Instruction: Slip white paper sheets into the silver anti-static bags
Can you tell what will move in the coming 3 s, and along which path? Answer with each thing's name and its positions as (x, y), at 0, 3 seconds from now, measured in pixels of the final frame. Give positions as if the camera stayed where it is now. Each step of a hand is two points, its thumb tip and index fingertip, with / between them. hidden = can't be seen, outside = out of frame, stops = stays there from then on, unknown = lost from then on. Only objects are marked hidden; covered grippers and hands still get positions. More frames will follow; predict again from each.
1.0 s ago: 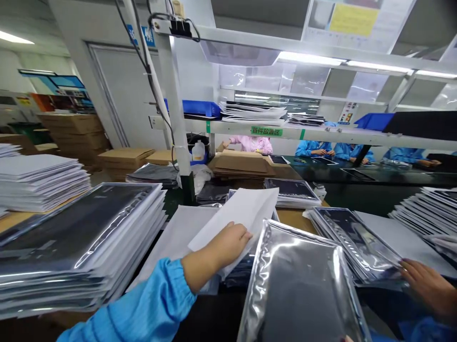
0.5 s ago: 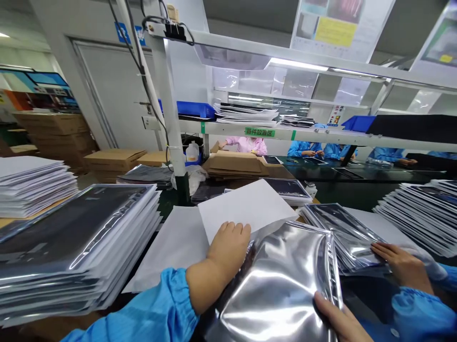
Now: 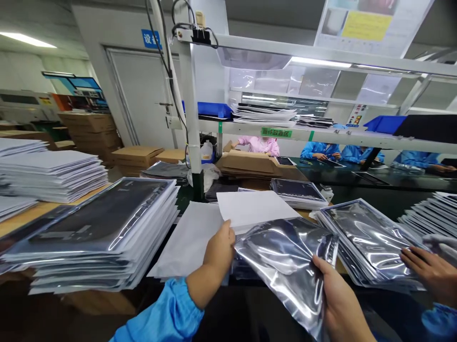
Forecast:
silver anti-static bag: (287, 263) (286, 252)
white paper sheet: (253, 208) (210, 251)
left hand: (229, 229)/(230, 221) (178, 285)/(178, 281)
right hand: (305, 254)/(299, 255) (290, 266)/(291, 256)

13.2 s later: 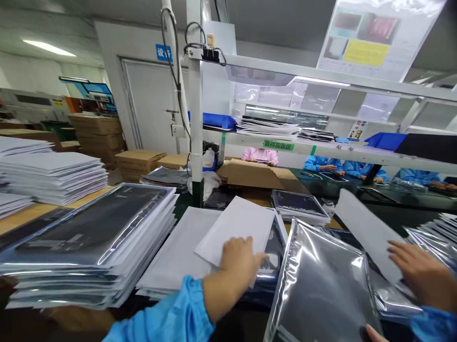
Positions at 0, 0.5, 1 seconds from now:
silver anti-static bag: (325, 290) (311, 294) (291, 301)
white paper sheet: (237, 228) (246, 228) (250, 234)
left hand: (259, 251)/(249, 242) (252, 250)/(256, 256) (226, 266)/(226, 248)

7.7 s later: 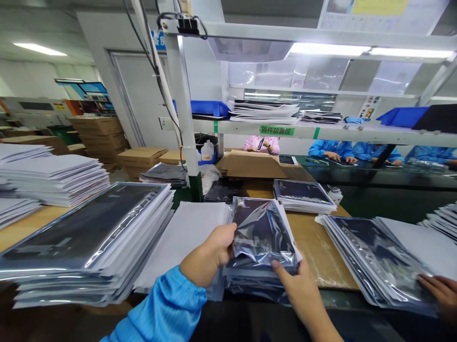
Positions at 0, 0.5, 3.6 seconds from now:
silver anti-static bag: (261, 233) (263, 227) (303, 304)
white paper sheet: hidden (276, 258) (257, 232)
left hand: (240, 228)/(240, 231) (240, 225)/(240, 228) (231, 267)/(231, 248)
right hand: (277, 258)/(291, 245) (285, 265)/(287, 251) (332, 300)/(330, 302)

